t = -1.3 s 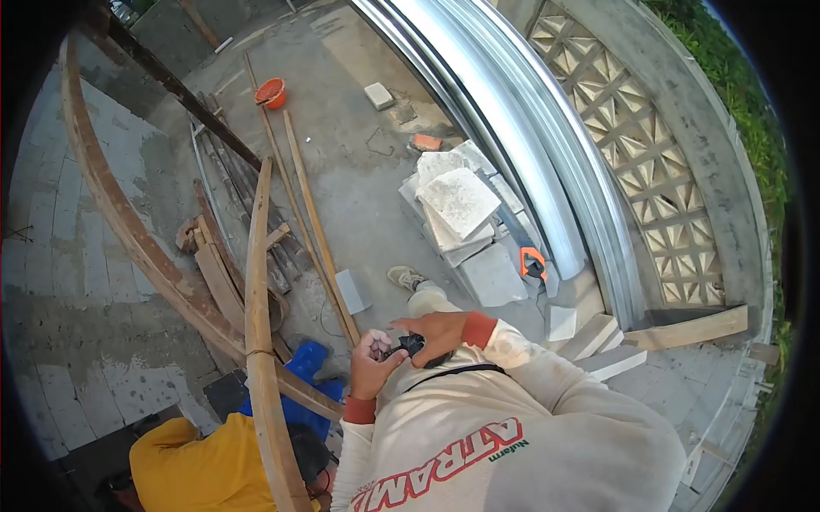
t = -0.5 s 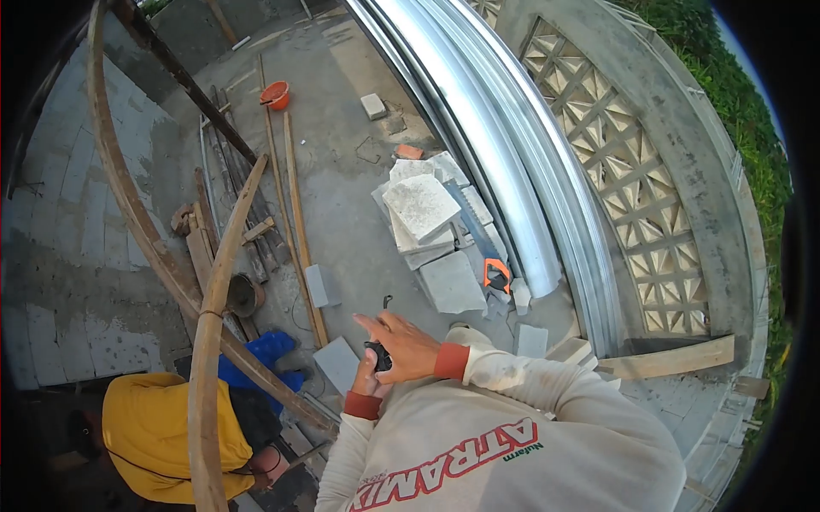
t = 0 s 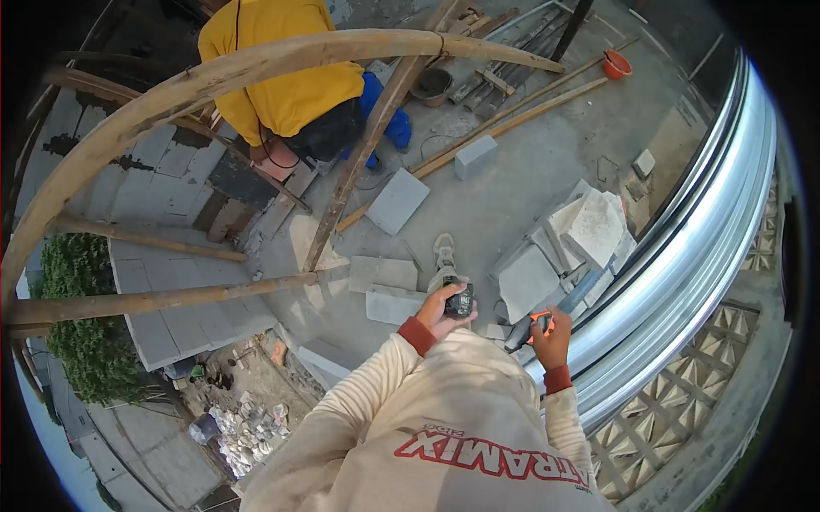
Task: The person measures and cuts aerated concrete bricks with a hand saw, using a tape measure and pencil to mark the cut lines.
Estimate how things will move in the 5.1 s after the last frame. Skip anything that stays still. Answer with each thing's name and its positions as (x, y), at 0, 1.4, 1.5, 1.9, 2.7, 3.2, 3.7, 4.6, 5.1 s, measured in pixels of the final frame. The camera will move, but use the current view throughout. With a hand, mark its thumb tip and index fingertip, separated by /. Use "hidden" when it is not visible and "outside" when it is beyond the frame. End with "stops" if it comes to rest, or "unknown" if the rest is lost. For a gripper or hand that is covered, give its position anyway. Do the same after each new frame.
black tape measure with green blade: (457, 300) (364, 370) (347, 375) (331, 323) (367, 316) (455, 276) (501, 260) (510, 238) (506, 236)
hand saw with orange handle: (566, 305) (566, 304) (568, 303) (580, 290) stops
long gray aerated concrete brick: (396, 306) (396, 306) (396, 306) (396, 306) (406, 306) (498, 304) (531, 284) stops
left hand: (462, 284)/(467, 282) (365, 362)/(359, 365) (349, 366)/(348, 368) (337, 317)/(336, 312) (369, 318)/(375, 309) (450, 287)/(466, 269) (501, 273)/(506, 253) (506, 248)/(498, 238) (507, 243)/(502, 240)
right hand: (535, 326)/(551, 307) (514, 335)/(515, 334) (500, 334)/(500, 333) (437, 313)/(437, 319) (422, 303)/(441, 306) (537, 317)/(543, 325) (563, 306)/(573, 313) (557, 291)/(554, 295) (560, 293)/(561, 298)

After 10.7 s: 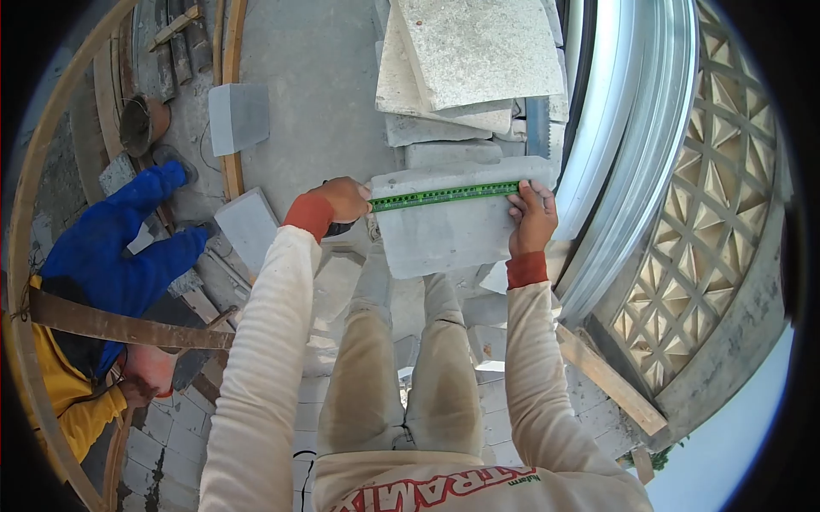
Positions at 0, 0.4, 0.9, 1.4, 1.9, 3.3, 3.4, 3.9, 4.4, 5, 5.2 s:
black tape measure with green blade: (343, 221) (343, 222) (352, 230) (318, 319) (314, 219) (534, 411) (532, 401) (505, 370) (454, 352) (598, 253) (591, 249)
short gray aerated concrete brick: (240, 118) (240, 118) (240, 118) (240, 118) (234, 115) (447, 246) (455, 250) (433, 236) stops
left hand: (367, 209)/(365, 209) (367, 207)/(365, 204) (363, 216)/(361, 208) (314, 284)/(311, 257) (241, 130)/(201, 123) (403, 328)/(391, 281) (413, 314)/(400, 269) (388, 248)/(367, 213) (439, 330)/(433, 330) (366, 186)/(344, 184) (364, 185)/(343, 182)
right hand: (525, 185)/(530, 182) (526, 184)/(531, 181) (527, 183)/(531, 179) (324, 308)/(340, 240) (308, 226)/(312, 192) (534, 427)/(533, 374) (532, 416)/(533, 369) (489, 395)/(501, 346) (447, 388)/(457, 316) (583, 271)/(589, 231) (581, 270)/(585, 231)

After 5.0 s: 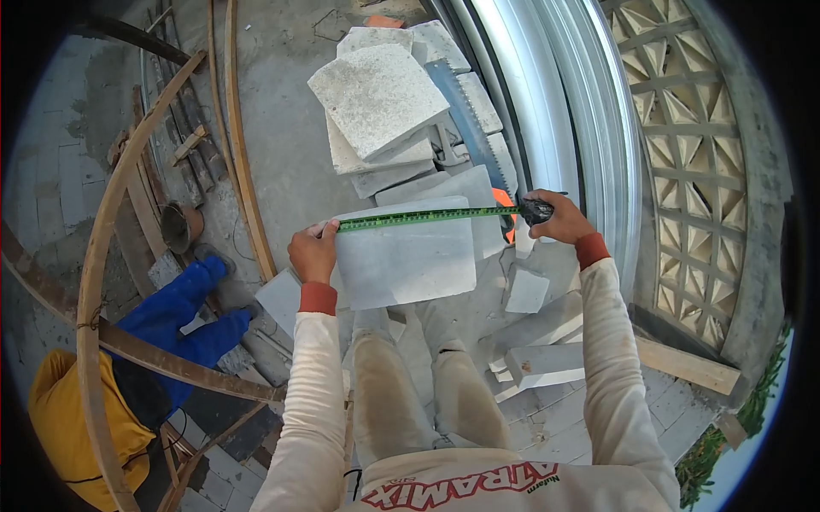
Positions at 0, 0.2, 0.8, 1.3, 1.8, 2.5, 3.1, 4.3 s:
black tape measure with green blade: (534, 210) (528, 209) (523, 207) (485, 269) (479, 299) (496, 351) (450, 346) (368, 302)
short gray aerated concrete brick: (404, 253) (404, 253) (404, 253) (404, 253) (404, 253) (343, 264) (229, 228) (258, 220)
left hand: (335, 222)/(324, 227) (334, 223)/(324, 227) (334, 224)/(324, 226) (341, 265)/(338, 264) (331, 271)/(336, 263) (318, 294)/(296, 278) (234, 232)/(213, 243) (380, 316)/(384, 285)
right hand: (533, 233)/(529, 200) (528, 231)/(522, 201) (521, 230)/(519, 195) (488, 291)/(485, 251) (482, 318)/(484, 298) (490, 353)/(491, 340) (439, 350)/(449, 341) (375, 299)/(380, 295)

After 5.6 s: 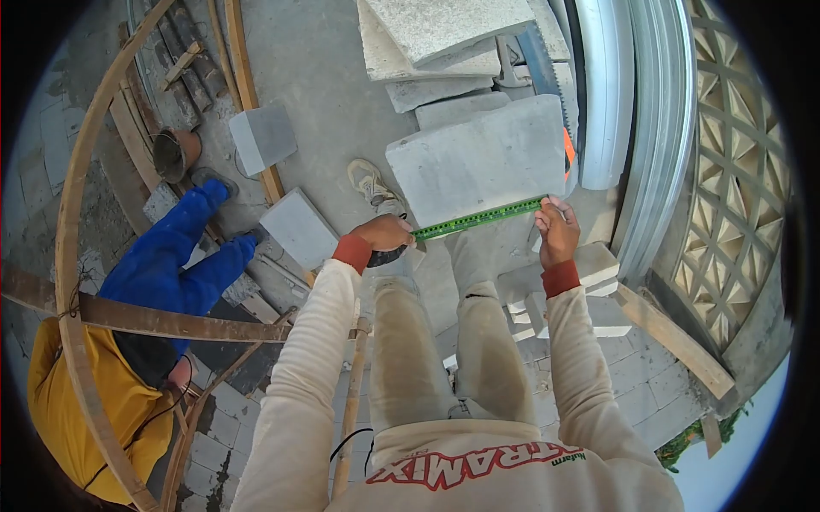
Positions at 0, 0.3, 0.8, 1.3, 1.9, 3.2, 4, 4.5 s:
black tape measure with green blade: (387, 251) (389, 250) (392, 250) (392, 249) (392, 248) (390, 248) (369, 201) (369, 201)
left hand: (412, 241)/(410, 243) (416, 236)/(413, 240) (417, 236)/(414, 239) (417, 236)/(415, 240) (418, 236)/(417, 242) (418, 237)/(416, 241) (387, 184)/(389, 189) (391, 184)/(390, 183)
right hand: (548, 202)/(551, 197) (549, 199)/(552, 195) (551, 196)/(554, 192) (552, 196)/(555, 192) (552, 196)/(555, 193) (554, 207)/(555, 208) (542, 135)/(544, 135) (541, 131)/(542, 130)

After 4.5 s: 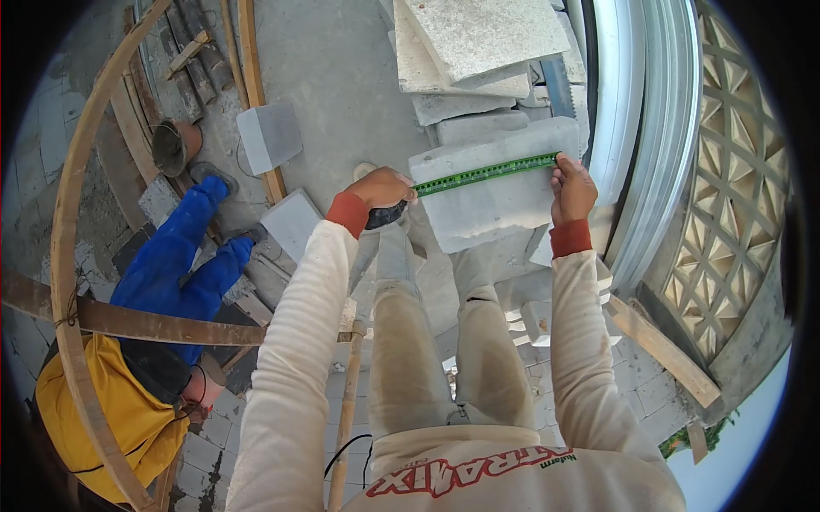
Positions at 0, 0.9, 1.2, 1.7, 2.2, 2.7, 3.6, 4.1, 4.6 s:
black tape measure with green blade: (386, 211) (383, 213) (384, 212) (383, 211) (386, 226) outside (464, 3) stops
hand saw with orange handle: (559, 90) (559, 90) (559, 90) (559, 90) (559, 90) (565, 91) (645, 198) (595, 224) (574, 234)
long gray aerated concrete brick: (493, 184) (493, 184) (493, 184) (493, 184) (493, 184) (493, 184) (490, 170) (490, 168) (491, 161)
left hand: (414, 198)/(411, 196) (410, 195)/(410, 201) (410, 196)/(411, 201) (410, 195)/(408, 201) (432, 247)/(424, 195) (527, 23)/outside (436, 160)/(408, 155) (564, 138)/(545, 127) (569, 143)/(542, 126)
right hand: (561, 156)/(562, 155) (562, 157)/(562, 158) (561, 153)/(561, 153) (560, 159)/(560, 159) (579, 198)/(570, 199) (565, 199)/(570, 180) (620, 281)/(620, 275) (569, 298)/(576, 293) (556, 302)/(564, 296)

